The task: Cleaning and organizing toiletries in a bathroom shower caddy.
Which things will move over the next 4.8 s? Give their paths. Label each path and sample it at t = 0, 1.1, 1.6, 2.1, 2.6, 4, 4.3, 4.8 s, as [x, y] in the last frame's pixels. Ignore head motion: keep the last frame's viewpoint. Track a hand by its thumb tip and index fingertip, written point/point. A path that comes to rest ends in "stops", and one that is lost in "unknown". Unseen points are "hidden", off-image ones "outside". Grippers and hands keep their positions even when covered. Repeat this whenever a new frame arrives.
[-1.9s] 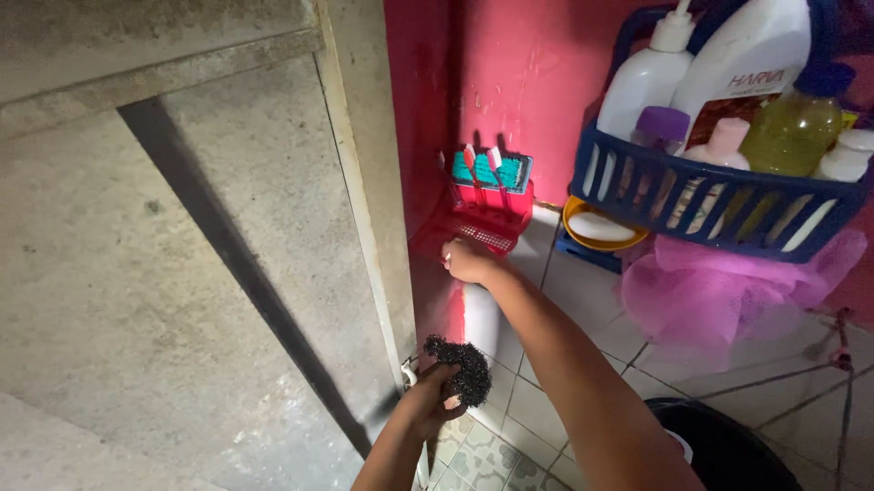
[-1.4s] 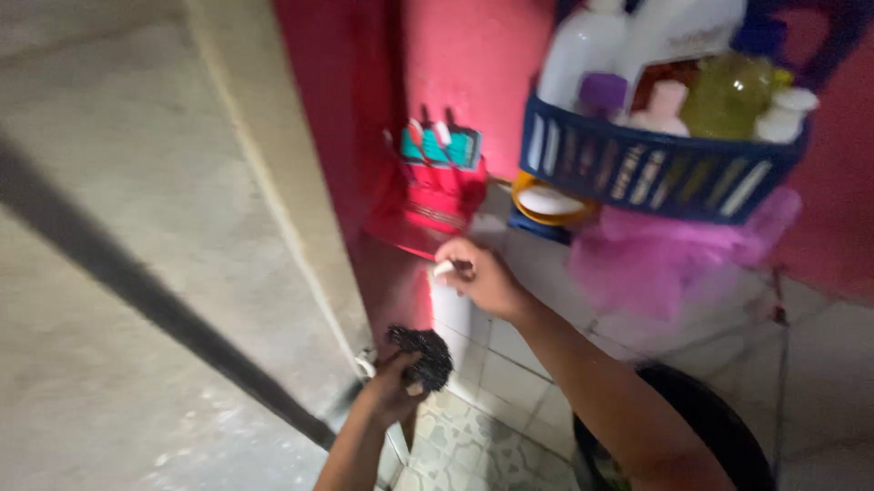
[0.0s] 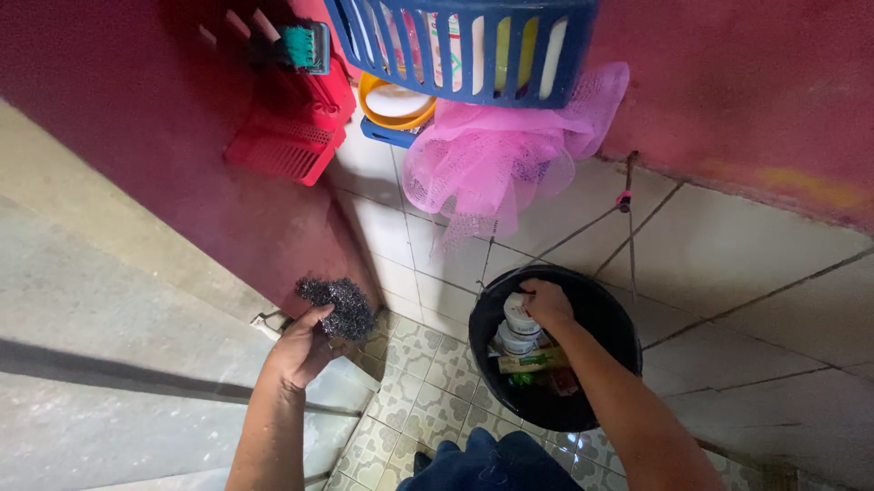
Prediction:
dark steel wool scrubber: [340, 306] [318, 287] [323, 287] [321, 284] [316, 293] [334, 314] stops
pair of red toothbrushes: [270, 41] [270, 41] [268, 71] [249, 33] [345, 186] [533, 288] [550, 288] hidden
left hand: [329, 307]/[340, 299] [308, 284]/[318, 280] [312, 288]/[322, 282] [311, 287]/[323, 282] [303, 292]/[314, 284] [320, 313]/[331, 307] stops
right hand: [528, 295]/[524, 284] [251, 64]/outside [257, 45]/[250, 27] outside [328, 167]/[320, 140] [529, 286]/[534, 276] [555, 290]/[550, 272] [513, 297]/[517, 298]

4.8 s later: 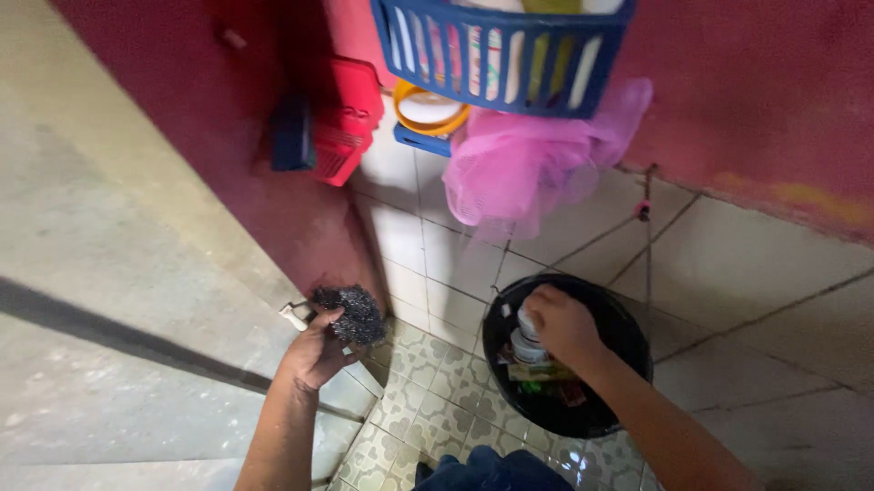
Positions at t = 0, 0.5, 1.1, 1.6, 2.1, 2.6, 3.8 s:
dark steel wool scrubber: [352, 312] [343, 307] [340, 297] [347, 305] [333, 302] [341, 301] [330, 292]
blue scrub brush with teal bristles: [292, 134] [292, 134] [292, 134] [292, 134] [292, 134] [292, 134] [266, 130]
purple toothbrush: [244, 50] [244, 50] [281, 67] [295, 94] [421, 251] [516, 334] hidden
left hand: [338, 311]/[349, 305] [331, 304]/[341, 299] [330, 296]/[337, 290] [336, 305]/[343, 301] [322, 300]/[333, 294] [327, 300]/[337, 293] [317, 289]/[329, 285]
right hand: [533, 308]/[536, 309] [345, 215]/[335, 191] [309, 107]/[304, 68] [321, 126]/[303, 106] [453, 285]/[435, 273] [539, 364]/[525, 357] [282, 183]/[280, 138]

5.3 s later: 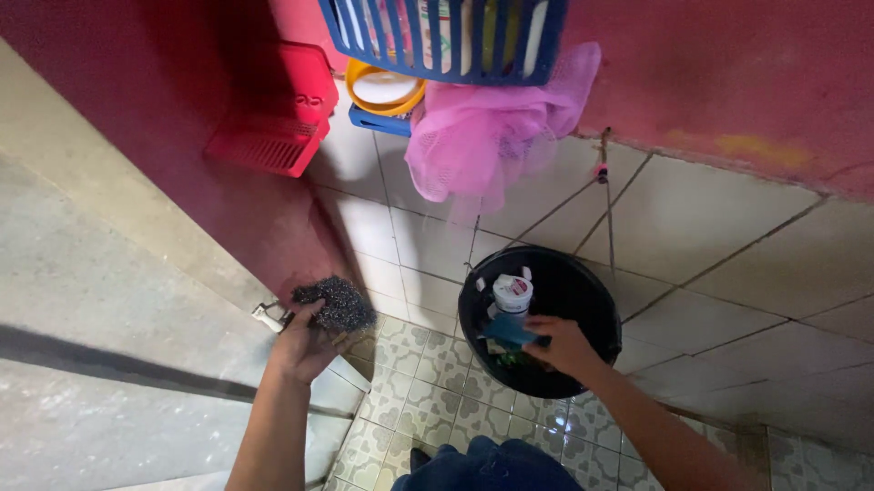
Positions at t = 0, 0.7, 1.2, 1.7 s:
dark steel wool scrubber: [339, 304] [345, 306] [325, 238] [328, 197]
blue scrub brush with teal bristles: [509, 330] [504, 362] hidden hidden
left hand: [321, 304]/[333, 296] [333, 301]/[347, 292] [319, 276]/[346, 265] [313, 277]/[338, 265]
right hand: [525, 349]/[523, 328] [440, 315]/[433, 294] [334, 240]/[324, 226] [309, 152]/[317, 159]

